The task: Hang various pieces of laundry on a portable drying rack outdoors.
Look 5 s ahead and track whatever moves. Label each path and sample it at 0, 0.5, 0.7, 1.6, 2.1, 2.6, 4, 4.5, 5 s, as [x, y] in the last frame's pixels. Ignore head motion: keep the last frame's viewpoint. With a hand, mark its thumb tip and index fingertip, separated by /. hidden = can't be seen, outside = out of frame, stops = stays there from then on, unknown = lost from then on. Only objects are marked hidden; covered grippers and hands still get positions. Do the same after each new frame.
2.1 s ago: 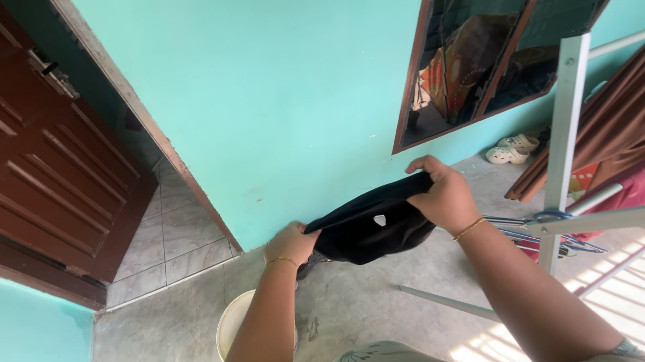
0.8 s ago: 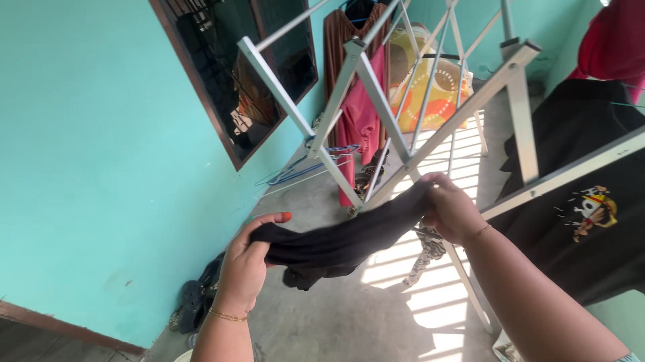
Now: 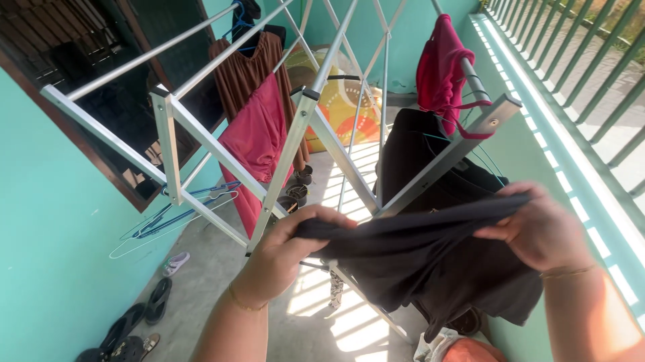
black shorts: [423, 256] [582, 156] [459, 162] [378, 139] [348, 142] [368, 144] [390, 80] [393, 49] [460, 7]
magenta strappy top: [441, 72] [441, 72] [441, 72] [435, 63] [437, 43] [433, 51] [449, 74] [439, 20] [439, 20]
left hand: [319, 238]/[346, 223] [562, 239]/[541, 88] [490, 143]/[440, 55] [398, 80]/[381, 42] [365, 79]/[366, 54] [398, 80]/[384, 66] [406, 22]/[394, 9] outside unknown
right hand: [522, 200]/[507, 190] outside [549, 111]/[535, 21] [489, 40]/[486, 40] [391, 93]/[388, 101] [405, 64]/[398, 69] [434, 22]/[439, 20] outside outside

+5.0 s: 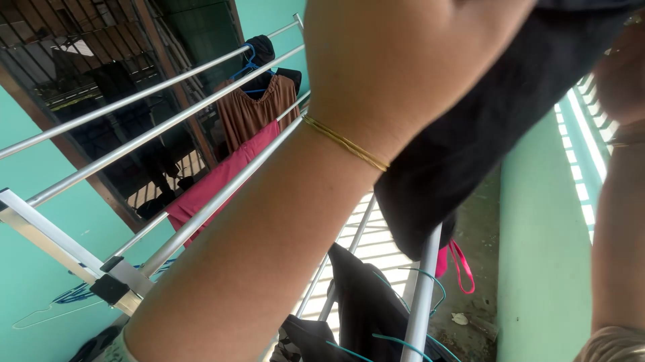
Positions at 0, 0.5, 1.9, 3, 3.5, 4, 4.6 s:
black shorts: [474, 131] [575, 203] [464, 220] [466, 191] [466, 191] hidden hidden

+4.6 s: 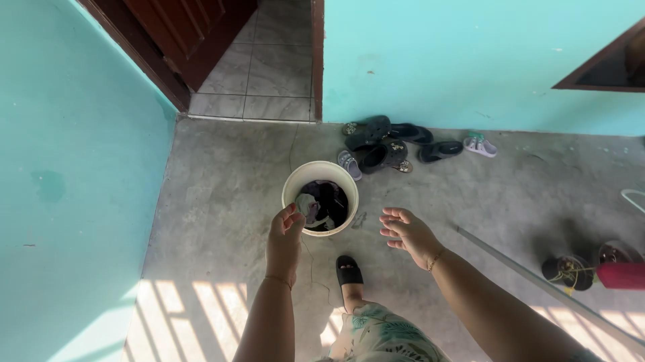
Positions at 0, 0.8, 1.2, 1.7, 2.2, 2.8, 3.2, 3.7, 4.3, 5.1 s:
light blue garment: [307, 208] [307, 208] [302, 205] [316, 165] [305, 146] [319, 77] [375, 61] [502, 116] hidden hidden
left hand: [300, 215]/[293, 205] [277, 180]/[275, 180] [272, 190]/[270, 190] [309, 174]/[299, 162] [307, 151]/[308, 159] [280, 77]/[281, 59] [302, 21]/[312, 8] [440, 28]/[457, 35] outside unknown
right hand: [387, 219]/[384, 208] [306, 214]/[302, 211] [317, 219]/[316, 220] [325, 161]/[323, 159] [330, 148]/[331, 144] [364, 42]/[365, 53] [481, 21]/[490, 11] [608, 140]/[624, 110] unknown

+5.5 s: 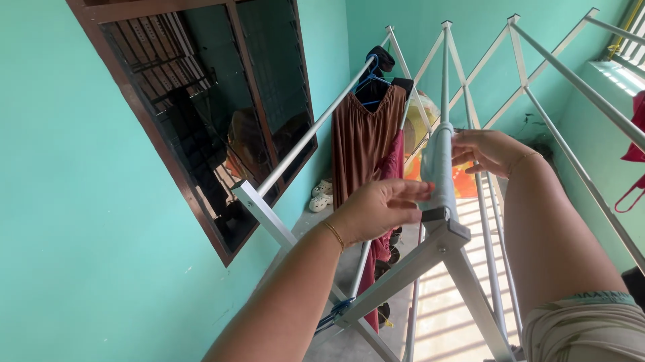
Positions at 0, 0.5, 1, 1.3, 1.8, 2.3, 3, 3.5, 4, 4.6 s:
light blue garment: [438, 169] [410, 143] [400, 149] [415, 147] [406, 160] hidden hidden hidden hidden hidden
left hand: [421, 211]/[426, 184] [392, 197]/[394, 181] [404, 209]/[427, 196] [382, 196]/[388, 172] [280, 210]/[288, 182] outside outside outside outside outside
right hand: [457, 134]/[450, 141] [441, 96]/[449, 103] [442, 125]/[430, 127] [456, 113]/[461, 118] unknown

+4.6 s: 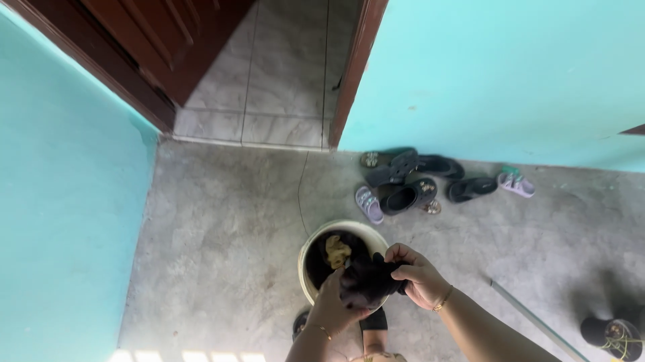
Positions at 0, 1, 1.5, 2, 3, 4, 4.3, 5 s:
black underwear and camisole bunch: [369, 282] [388, 190] [459, 213] outside outside outside outside outside
left hand: [363, 305]/[341, 268] [409, 224]/[439, 190] [387, 222]/[342, 235] outside outside unknown
right hand: [393, 274]/[389, 260] [587, 277]/[560, 243] outside unknown

